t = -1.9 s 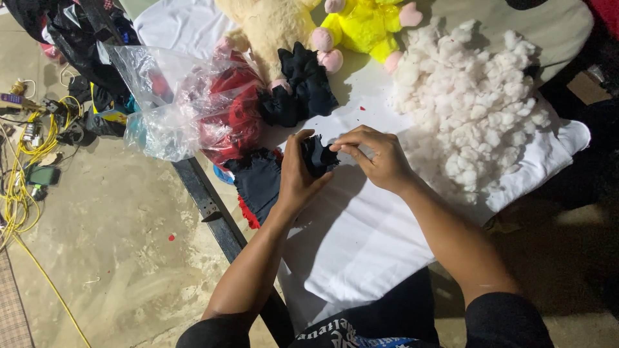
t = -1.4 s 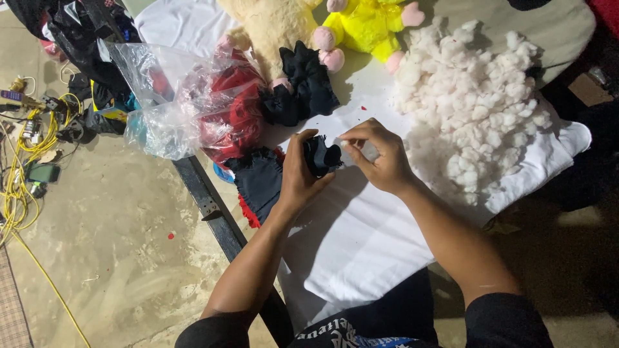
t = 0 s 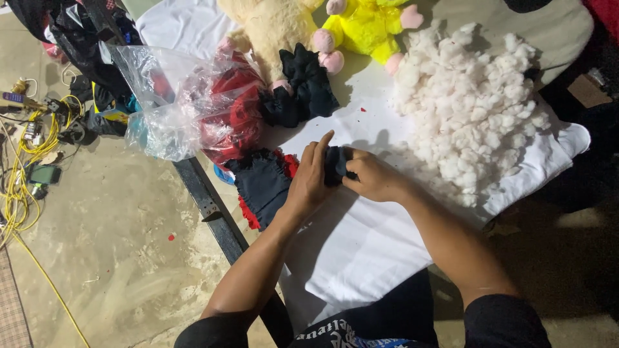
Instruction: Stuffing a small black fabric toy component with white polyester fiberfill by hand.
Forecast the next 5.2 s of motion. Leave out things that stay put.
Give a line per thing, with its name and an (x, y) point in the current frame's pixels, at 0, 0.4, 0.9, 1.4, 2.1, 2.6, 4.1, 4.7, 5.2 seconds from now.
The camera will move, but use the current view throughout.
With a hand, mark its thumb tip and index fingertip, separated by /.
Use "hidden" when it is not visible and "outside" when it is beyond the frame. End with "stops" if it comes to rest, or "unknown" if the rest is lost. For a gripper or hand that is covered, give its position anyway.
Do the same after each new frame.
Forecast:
small black fabric toy part: (335, 164) (333, 162) (330, 161) (321, 154) (314, 150) (314, 159) (317, 164) (314, 165) (301, 158)
left hand: (334, 184)/(329, 130) (333, 181)/(327, 128) (334, 180)/(326, 125) (323, 168)/(305, 121) (326, 162)/(299, 122) (324, 168)/(316, 140) (327, 173)/(324, 150) (333, 165)/(326, 152) (321, 154)/(312, 143)
right hand: (340, 176)/(355, 182) (336, 168)/(357, 179) (336, 170)/(361, 175) (353, 144)/(349, 137) (370, 162)/(362, 156) (356, 158)/(347, 152) (373, 134)/(371, 126) (341, 163)/(336, 156) (368, 130)/(364, 128)

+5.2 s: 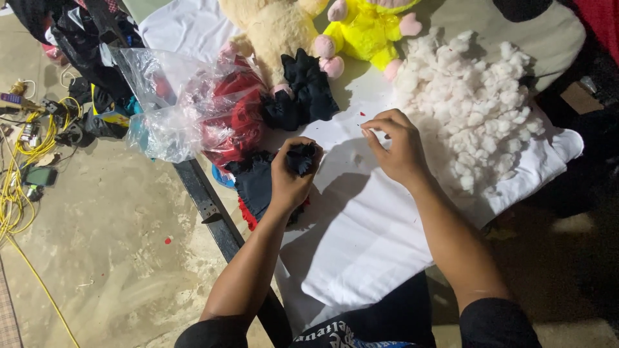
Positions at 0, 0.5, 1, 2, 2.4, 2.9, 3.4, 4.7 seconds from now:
small black fabric toy part: (301, 159) (313, 163) (317, 164) (320, 162) (325, 162) (328, 163) stops
left hand: (321, 156)/(312, 145) (334, 164)/(324, 147) (337, 169)/(331, 150) (327, 172)/(314, 135) (332, 185)/(321, 133) (334, 184)/(322, 131) (338, 184)/(324, 132) (330, 172)/(326, 143)
right hand: (367, 133)/(363, 131) (343, 171)/(336, 161) (345, 166)/(343, 164) (343, 154)/(340, 156) (344, 157)/(344, 155) (348, 146)/(348, 136) (366, 156)/(345, 146) (321, 188)/(332, 180)

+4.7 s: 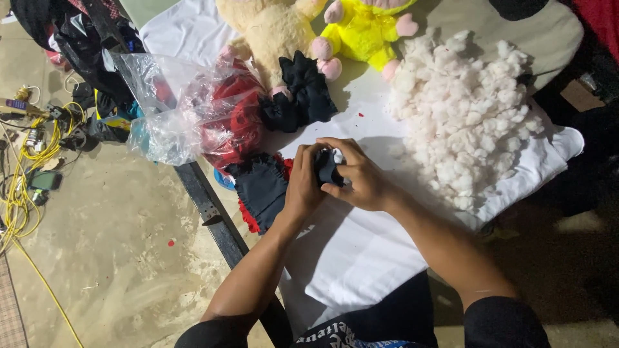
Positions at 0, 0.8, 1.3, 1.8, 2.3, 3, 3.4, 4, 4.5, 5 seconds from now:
small black fabric toy part: (328, 167) (322, 165) (314, 163) (321, 164) (321, 164) (321, 164) (321, 164) (325, 164) (326, 167) (330, 171)
left hand: (330, 173)/(325, 145) (325, 175)/(317, 138) (323, 171)/(313, 138) (329, 175)/(321, 141) (327, 177)/(320, 141) (326, 175)/(318, 140) (329, 179)/(314, 137) (335, 185)/(316, 139) (332, 185)/(322, 142) (336, 185)/(326, 150)
right hand: (320, 189)/(331, 181) (358, 146)/(350, 132) (359, 161)/(353, 150) (361, 160)/(355, 155) (357, 162)/(351, 160) (350, 170)/(350, 169) (346, 159)/(336, 161) (346, 157)/(344, 163) (347, 150)/(346, 152) (341, 162)/(347, 163)

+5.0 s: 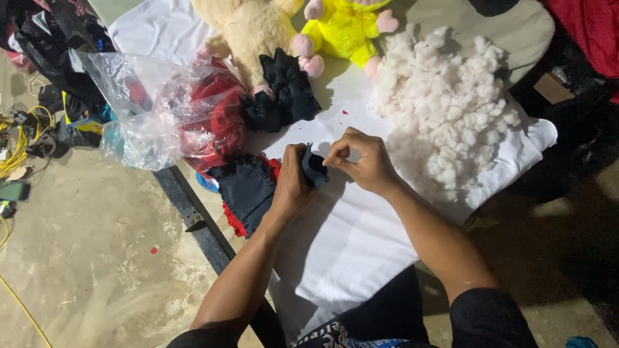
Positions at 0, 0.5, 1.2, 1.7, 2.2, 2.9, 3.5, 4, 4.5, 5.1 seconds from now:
small black fabric toy part: (313, 167) (311, 162) (300, 157) (303, 159) (307, 160) stops
left hand: (320, 181)/(309, 146) (319, 178)/(305, 139) (313, 173)/(289, 136) (313, 175)/(291, 134) (316, 178)/(296, 133) (318, 179)/(297, 133) stops
right hand: (324, 158)/(330, 159) (324, 148)/(323, 146) (361, 136)/(351, 123) (344, 152)/(338, 151) (330, 160)/(331, 160) (335, 141)/(331, 140) (336, 143)/(329, 150) (335, 153)/(341, 146) (326, 158)/(324, 158) (335, 144)/(327, 146)

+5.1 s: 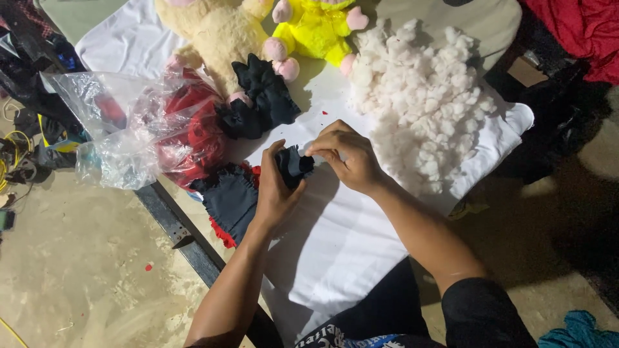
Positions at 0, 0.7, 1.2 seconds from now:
left hand: (303, 182)/(282, 138) (300, 175)/(264, 140) (303, 181)/(286, 149)
right hand: (315, 147)/(306, 149) (384, 102)/(375, 89) (366, 156)/(352, 148)

